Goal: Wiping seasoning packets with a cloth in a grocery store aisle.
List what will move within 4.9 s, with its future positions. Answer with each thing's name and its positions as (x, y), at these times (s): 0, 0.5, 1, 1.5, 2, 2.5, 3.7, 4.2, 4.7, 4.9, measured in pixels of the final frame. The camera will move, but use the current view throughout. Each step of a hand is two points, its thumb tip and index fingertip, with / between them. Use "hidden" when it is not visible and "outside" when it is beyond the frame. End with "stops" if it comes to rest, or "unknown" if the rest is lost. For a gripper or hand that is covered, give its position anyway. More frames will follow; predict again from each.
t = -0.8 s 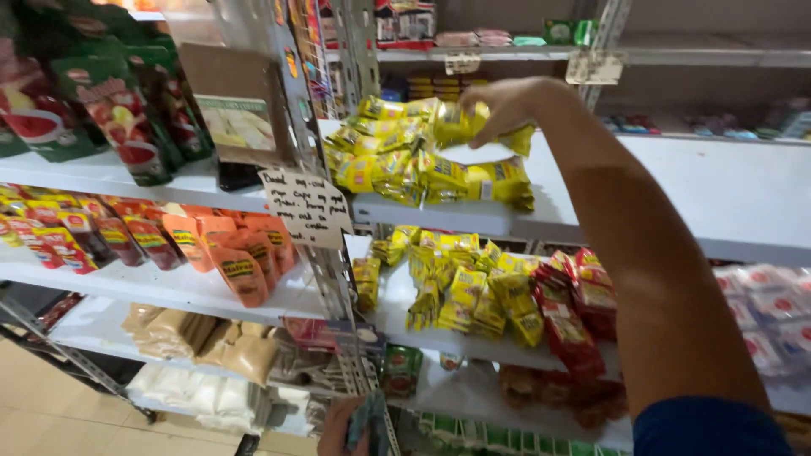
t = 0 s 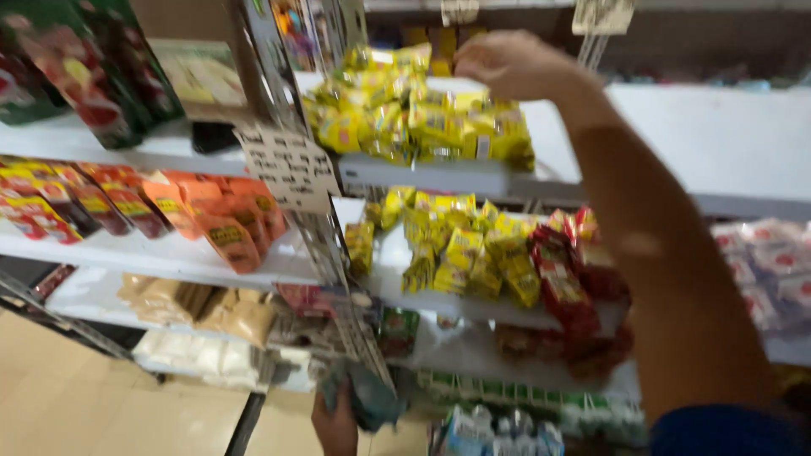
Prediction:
blue-green cloth: (365, 395) outside outside (409, 447) (388, 401) (419, 396) (423, 412) (433, 443) (423, 418) (430, 409)
bundle of yellow Magic Sarap seasoning packets: (424, 256) (424, 256) (424, 263) (449, 274) (475, 354) (487, 360) (480, 366) (479, 361) (465, 370) (462, 372)
left hand: (343, 387)/(347, 383) outside outside (392, 433)/(400, 433) (411, 394)/(383, 378) (422, 397)/(422, 373) (420, 455)/(435, 395) outside/(442, 421) (422, 446)/(435, 392) (423, 427)/(445, 395)
right hand: (465, 72)/(461, 65) (464, 272)/(464, 275) (426, 248)/(445, 241) (470, 276)/(452, 268) (477, 341)/(452, 325) (490, 337)/(459, 331) (490, 340)/(456, 346) (504, 332)/(470, 328) (481, 340)/(449, 343) (469, 351)/(429, 355)

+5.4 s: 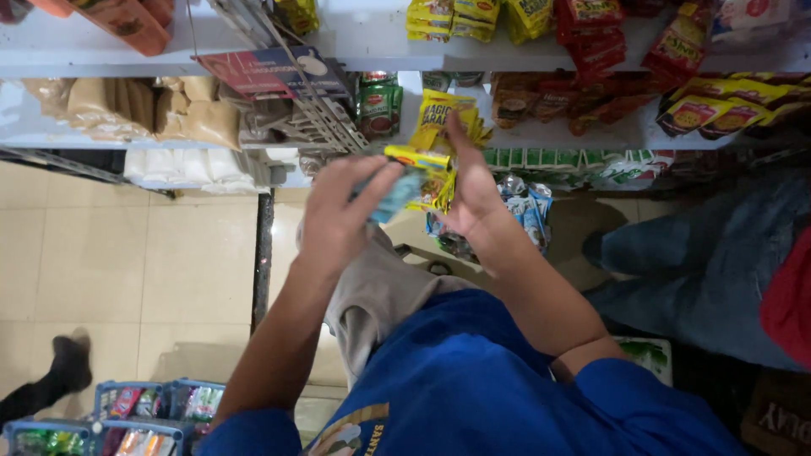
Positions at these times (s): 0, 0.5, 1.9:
blue-green cloth: (393, 194) (433, 207) (411, 168)
bundle of yellow Magic Sarap seasoning packets: (438, 148) (440, 148) (488, 179)
left hand: (392, 187)/(402, 164) (408, 202)/(430, 184) (408, 173)/(422, 153)
right hand: (457, 113)/(420, 131) (463, 126)/(428, 147) (512, 145)/(481, 158)

